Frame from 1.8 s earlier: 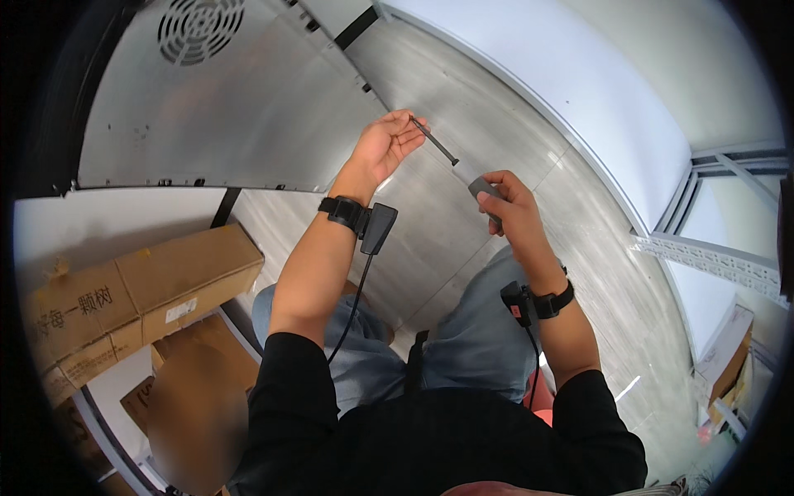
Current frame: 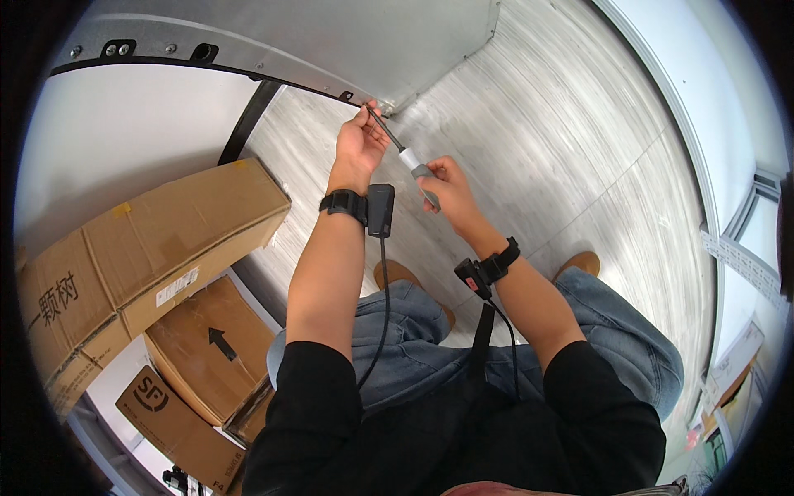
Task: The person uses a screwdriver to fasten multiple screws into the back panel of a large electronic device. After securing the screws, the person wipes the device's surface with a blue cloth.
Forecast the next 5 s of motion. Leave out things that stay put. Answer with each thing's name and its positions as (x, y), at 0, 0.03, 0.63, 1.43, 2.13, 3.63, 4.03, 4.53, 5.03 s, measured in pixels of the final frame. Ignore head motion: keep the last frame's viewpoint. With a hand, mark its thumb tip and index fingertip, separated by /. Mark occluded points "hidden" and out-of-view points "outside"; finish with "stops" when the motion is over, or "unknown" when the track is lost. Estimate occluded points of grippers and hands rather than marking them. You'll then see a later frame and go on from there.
gray-handled screwdriver: (411, 161) (411, 161) (412, 160) (414, 154) (412, 153) (413, 153) (429, 155) (527, 109) (662, 128)
left hand: (363, 106)/(373, 102) (363, 106)/(373, 102) (363, 104)/(375, 100) (363, 106)/(374, 99) (364, 108)/(374, 100) (362, 106)/(377, 98) (374, 108)/(386, 101) (504, 67)/(513, 67) (641, 82)/(636, 73)
right hand: (420, 177)/(426, 170) (420, 177)/(425, 170) (420, 174)/(425, 169) (426, 168)/(431, 164) (427, 164)/(430, 164) (427, 165)/(430, 169) (447, 165)/(448, 171) (539, 123)/(532, 130) (660, 140)/(656, 143)

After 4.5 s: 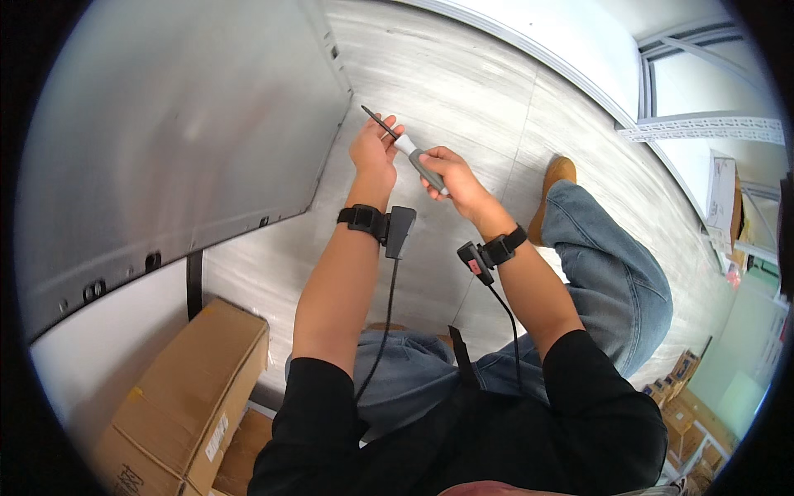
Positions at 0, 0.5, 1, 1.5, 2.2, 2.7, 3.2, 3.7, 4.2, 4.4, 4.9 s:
gray-handled screwdriver: (408, 148) (529, 82) (544, 71) (435, 98) (381, 189) (370, 211) (352, 222) stops
small screw: hidden (526, 28) (525, 32) (382, 77) (324, 198) (323, 206) (305, 196) (300, 192) stops
left hand: (373, 122)/(381, 117) (493, 55)/(485, 50) (516, 37)/(510, 35) (373, 91)/(381, 90) (315, 202)/(322, 199) (316, 204)/(322, 201) (299, 200)/(304, 195) stops
right hand: (423, 155)/(421, 163) (533, 93)/(531, 98) (548, 79)/(544, 83) (460, 97)/(458, 99) (405, 187)/(406, 184) (393, 216)/(395, 203) (364, 236)/(371, 225) (359, 234)/(365, 225) (361, 231)/(370, 222) (365, 224)/(372, 221) (363, 222)/(371, 224)

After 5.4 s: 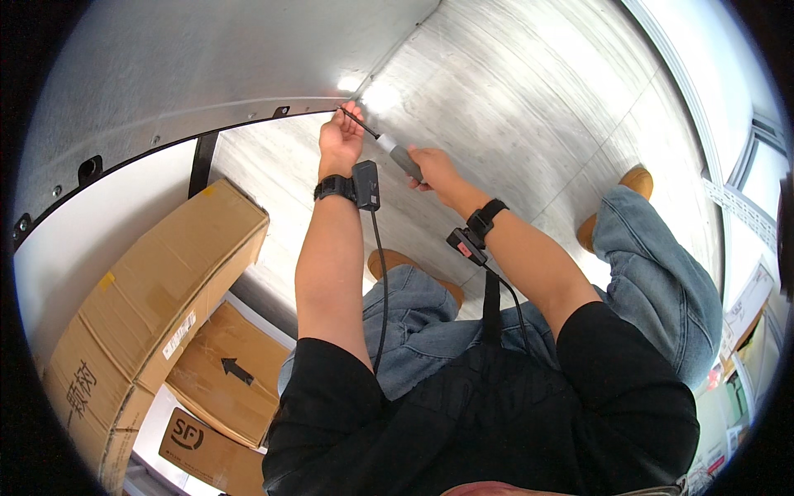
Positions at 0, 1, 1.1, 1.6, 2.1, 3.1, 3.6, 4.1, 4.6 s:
gray-handled screwdriver: (388, 145) (391, 142) (389, 142) (390, 143) (389, 144) (389, 143) (392, 143) (438, 129) (580, 74)
left hand: (336, 110)/(345, 104) (337, 110)/(347, 104) (336, 110)/(346, 104) (336, 110)/(346, 103) (336, 110)/(345, 103) (335, 109)/(345, 102) (335, 109)/(345, 102) (392, 92)/(397, 87) (495, 46)/(474, 39)
right hand: (404, 151)/(409, 161) (408, 148)/(414, 164) (406, 149)/(412, 165) (407, 145)/(414, 163) (407, 146)/(408, 170) (403, 149)/(409, 162) (408, 152)/(408, 158) (434, 142)/(440, 147) (545, 106)/(544, 118)

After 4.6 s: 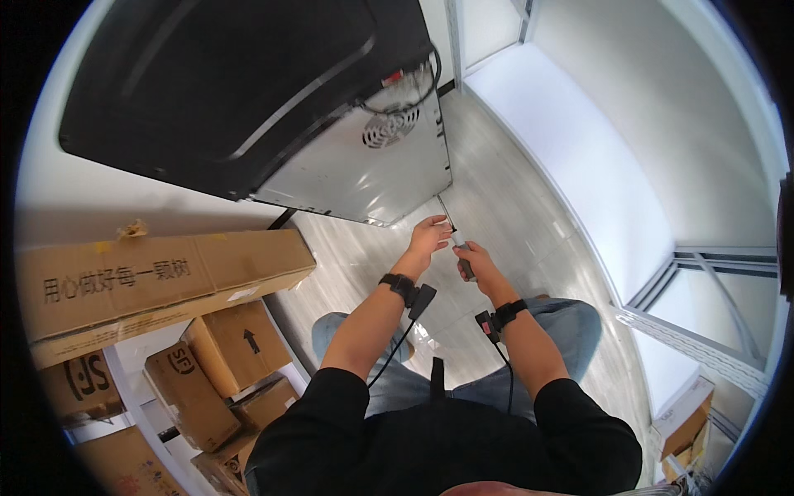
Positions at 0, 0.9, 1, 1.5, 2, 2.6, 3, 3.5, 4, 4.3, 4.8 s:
folded bright blue cloth: hidden hidden hidden hidden hidden hidden hidden outside (129, 69) (112, 100) outside
left hand: (448, 224)/(446, 217) (776, 247)/(759, 206) unknown
right hand: (456, 249)/(459, 254) (769, 281)/(776, 252) unknown

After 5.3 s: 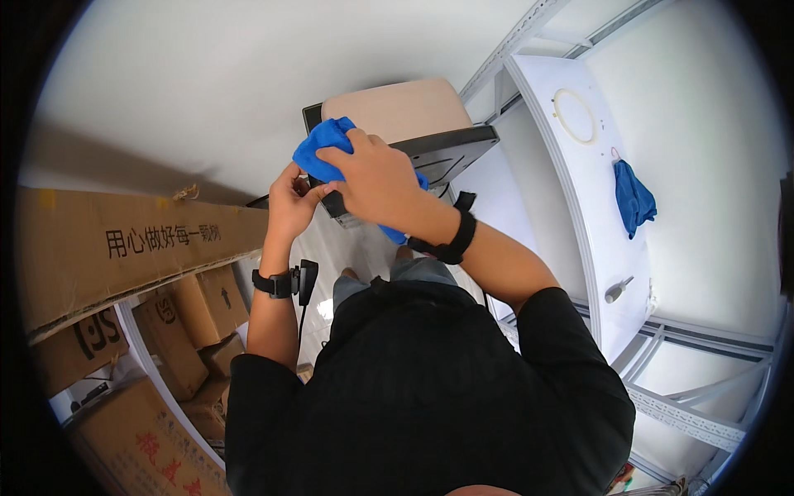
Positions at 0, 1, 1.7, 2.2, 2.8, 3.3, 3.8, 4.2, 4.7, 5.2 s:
folded bright blue cloth: (335, 155) (372, 113) (361, 156) (450, 150) (392, 179) (440, 185) (358, 189) (351, 200) (349, 206) (354, 210)
left hand: (326, 187)/(317, 170) (328, 186)/(318, 166) (328, 184)/(320, 165) (324, 184)/(316, 161) (320, 183)/(309, 161) (322, 185)/(313, 162) (319, 199)/(312, 180) (334, 213)/(324, 193) (326, 203)/(314, 185) (319, 199)/(307, 183)
right hand: (345, 187)/(329, 157) (374, 118)/(367, 97) (369, 182)/(354, 157) (451, 169)/(445, 145) (387, 207)/(388, 184) (428, 194)/(443, 174) (358, 216)/(351, 200) (352, 217)/(343, 210) (354, 216)/(348, 214) (359, 217)/(350, 214)

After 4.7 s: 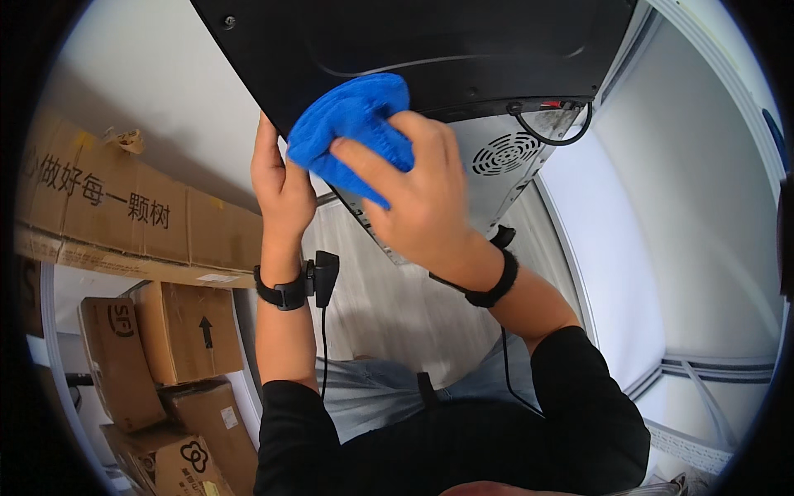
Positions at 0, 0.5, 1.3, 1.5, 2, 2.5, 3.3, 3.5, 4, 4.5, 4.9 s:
folded bright blue cloth: (357, 134) (366, 138) (551, 98) (436, 105) (578, 97) outside (414, 56) (540, 51) (459, 102) (386, 178) (371, 180)
left hand: (306, 136)/(282, 93) (298, 138)/(278, 102) (281, 133)/(270, 99) (287, 138)/(256, 106) (425, 125)/(437, 73) (423, 120)/(437, 80) (419, 158)/(431, 116) (415, 159)/(436, 110) (396, 189)/(413, 142) (377, 236)/(359, 194) (384, 230)/(362, 196)
right hand: (374, 174)/(348, 148) (386, 172)/(351, 141) (543, 127)/(554, 77) (452, 147)/(436, 96) (577, 116)/(583, 74) unknown

